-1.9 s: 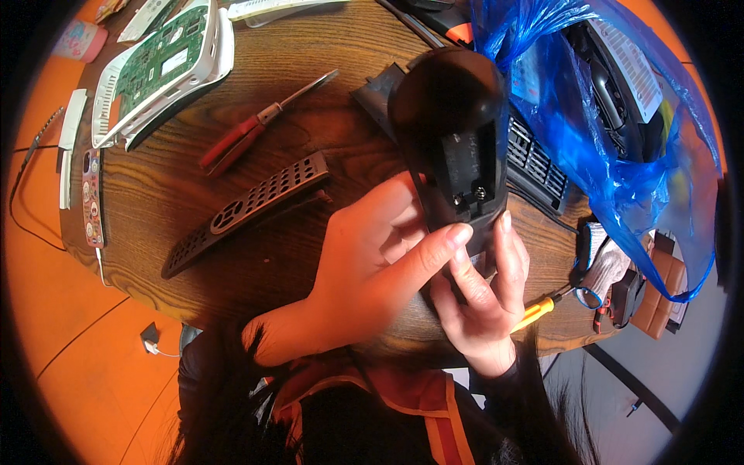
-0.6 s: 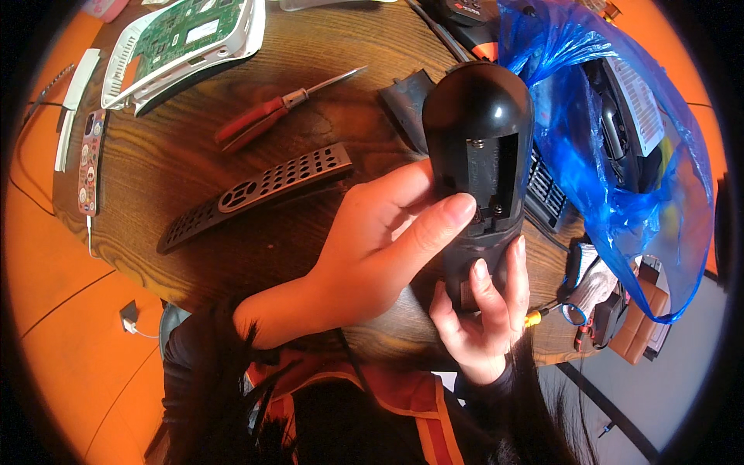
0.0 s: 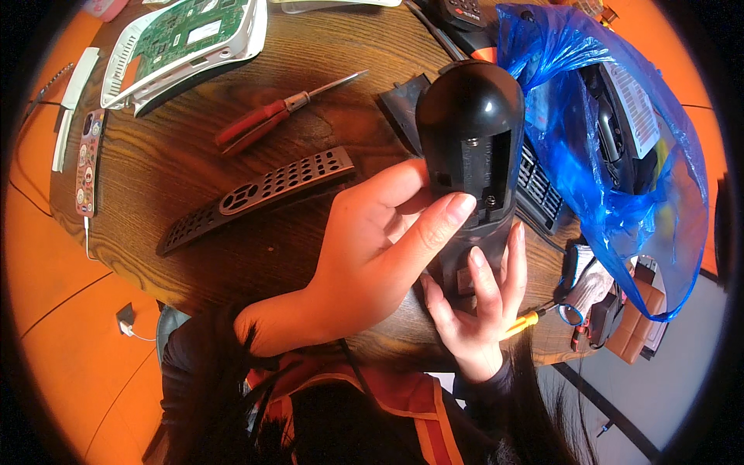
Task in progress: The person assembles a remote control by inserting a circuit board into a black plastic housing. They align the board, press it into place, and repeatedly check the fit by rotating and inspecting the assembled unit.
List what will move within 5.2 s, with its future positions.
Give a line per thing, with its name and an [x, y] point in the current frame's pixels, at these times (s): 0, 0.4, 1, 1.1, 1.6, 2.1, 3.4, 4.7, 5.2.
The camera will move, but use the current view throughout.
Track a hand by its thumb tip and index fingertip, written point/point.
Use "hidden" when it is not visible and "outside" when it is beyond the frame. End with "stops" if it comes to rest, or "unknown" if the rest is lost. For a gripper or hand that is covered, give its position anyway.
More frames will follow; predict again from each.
black remote housing with green circuit board: [471, 180] [509, 182] [456, 178] [455, 178] [462, 187] [467, 193] [473, 185] [465, 191] [462, 160]
left hand: [462, 207]/[474, 176] [476, 215]/[482, 167] [454, 179]/[466, 159] [451, 167]/[462, 142] [460, 167]/[469, 142] [468, 180]/[484, 162] [469, 230]/[465, 175] [463, 222]/[453, 166] [461, 231]/[451, 147]
right hand: [436, 278]/[470, 250] [451, 320]/[490, 231] [527, 270]/[474, 231] [554, 270]/[532, 237] outside outside [474, 245]/[497, 196] [466, 249]/[496, 196] [435, 257]/[479, 196]

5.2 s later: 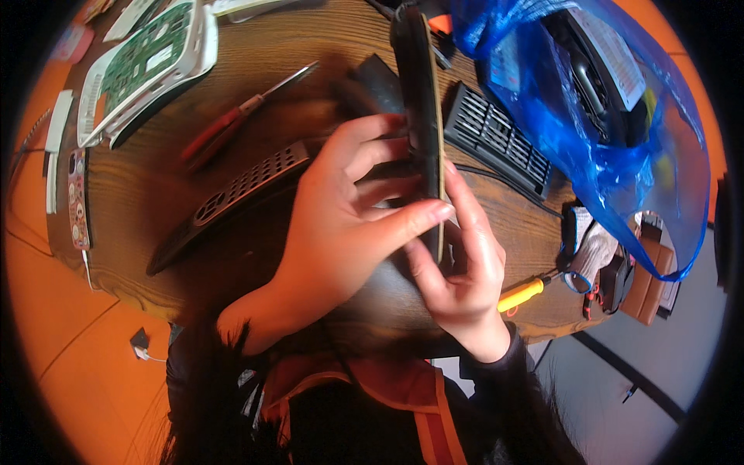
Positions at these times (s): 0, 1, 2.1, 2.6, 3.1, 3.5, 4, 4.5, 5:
black remote housing with green circuit board: [423, 134] [508, 134] [506, 150] [466, 150] [453, 134] [464, 139] [435, 159] [437, 155] [457, 158]
left hand: [432, 209]/[410, 122] [447, 235]/[452, 177] [459, 250]/[459, 164] [448, 232]/[441, 181] [448, 218]/[435, 131] [438, 205]/[436, 151] [422, 163]/[428, 141] [435, 184]/[435, 133] [444, 214]/[450, 188]
right hand: [414, 239]/[448, 169] [445, 242]/[461, 203] [444, 244]/[467, 212] [439, 246]/[459, 225] [434, 240]/[447, 212] [425, 242]/[437, 204] [427, 252]/[444, 232] [427, 257]/[412, 237] [442, 241]/[429, 219]

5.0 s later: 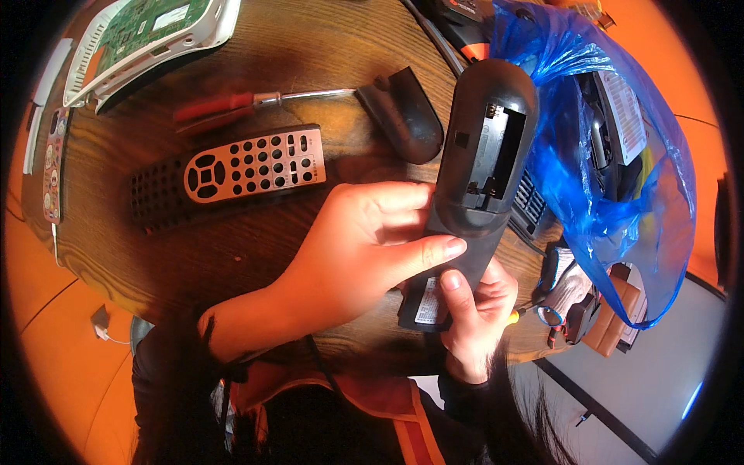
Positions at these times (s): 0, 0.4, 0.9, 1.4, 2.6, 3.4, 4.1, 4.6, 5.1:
black remote housing with green circuit board: [474, 195] [486, 187] [522, 202] [504, 192] [441, 179] [436, 172] [509, 169] [488, 168] [470, 167]
left hand: [456, 250]/[461, 223] [463, 260]/[472, 204] [463, 284]/[474, 228] [463, 274]/[471, 222] [446, 210]/[449, 163] [447, 206]/[442, 158] [456, 282]/[471, 180] [457, 276]/[464, 178] [462, 244]/[455, 192]
right hand: [446, 274]/[435, 250] [432, 280]/[432, 255] [438, 282]/[443, 260] [436, 274]/[439, 255] [439, 303]/[420, 234] [435, 280]/[413, 247] [427, 284]/[436, 259] [434, 284]/[444, 259] [433, 286]/[443, 253]

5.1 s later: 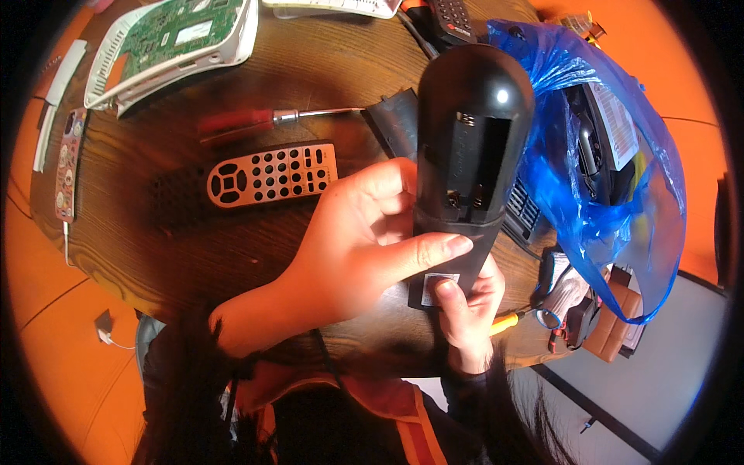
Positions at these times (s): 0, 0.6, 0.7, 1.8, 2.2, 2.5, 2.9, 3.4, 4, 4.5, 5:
black remote housing with green circuit board: [465, 177] [457, 188] [456, 190] [441, 188] [423, 204] [421, 208] [420, 208] [460, 192] [484, 188] [539, 180] [425, 187]
left hand: [459, 242]/[452, 198] [464, 243]/[479, 170] [465, 244]/[479, 169] [432, 212]/[444, 151] [424, 212]/[432, 167] [421, 200]/[420, 154] [422, 202]/[414, 147] [450, 180]/[467, 164] [461, 226]/[474, 184] [473, 239]/[472, 150] [443, 217]/[458, 173]
right hand: [435, 285]/[444, 254] [431, 284]/[432, 238] [430, 285]/[431, 237] [427, 272]/[439, 255] [440, 282]/[446, 257] [435, 292]/[444, 256] [437, 292]/[444, 252] [446, 286]/[454, 246] [459, 273]/[472, 256] [488, 266]/[507, 261] [457, 261]/[487, 248]

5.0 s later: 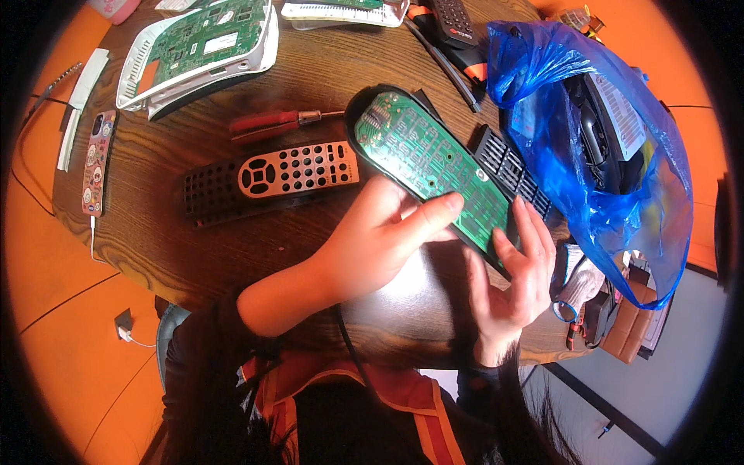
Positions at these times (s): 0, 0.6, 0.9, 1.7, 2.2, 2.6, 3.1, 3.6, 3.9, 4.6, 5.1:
black remote housing with green circuit board: [436, 177] [436, 171] [433, 166] [429, 165] [442, 154] [445, 161] [448, 166] [449, 159] [448, 157] [452, 161] [426, 166]
left hand: [452, 201]/[465, 162] [442, 193]/[449, 154] [453, 207]/[459, 157] [452, 191]/[453, 162] [460, 220]/[461, 160] [463, 219]/[458, 162] [462, 222]/[455, 155] [466, 226]/[462, 159] [465, 224]/[460, 160] [468, 228]/[470, 173] [443, 193]/[450, 162]
right hand: [470, 248]/[497, 233] [497, 241]/[512, 215] [493, 250]/[519, 222] [459, 252]/[482, 221] [466, 252]/[480, 215] [478, 247]/[483, 213] [480, 250]/[483, 216] [478, 252]/[485, 219] [468, 257]/[481, 220] [463, 259]/[478, 229] [447, 260]/[459, 228]

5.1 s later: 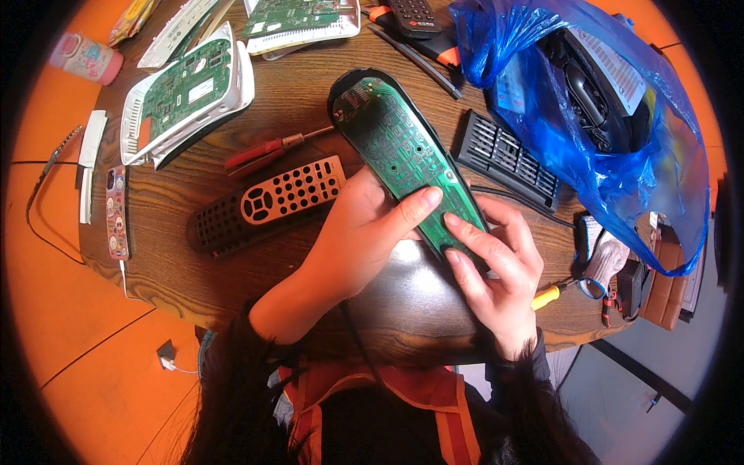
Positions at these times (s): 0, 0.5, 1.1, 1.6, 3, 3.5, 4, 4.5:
black remote housing with green circuit board: [409, 166] [409, 172] [407, 171] [401, 164] [431, 180] [436, 183] [447, 179] [437, 182]
left hand: [428, 190]/[435, 156] [423, 190]/[434, 168] [427, 194]/[437, 165] [420, 188]/[432, 158] [435, 198]/[430, 141] [433, 203]/[434, 154] [441, 208]/[446, 152] [429, 198]/[437, 158]
right hand: [449, 255]/[451, 222] [460, 246]/[476, 203] [454, 249]/[473, 208] [444, 254]/[471, 197] [449, 257]/[433, 211] [436, 266]/[419, 232] [440, 265]/[424, 223] [434, 271]/[417, 231]

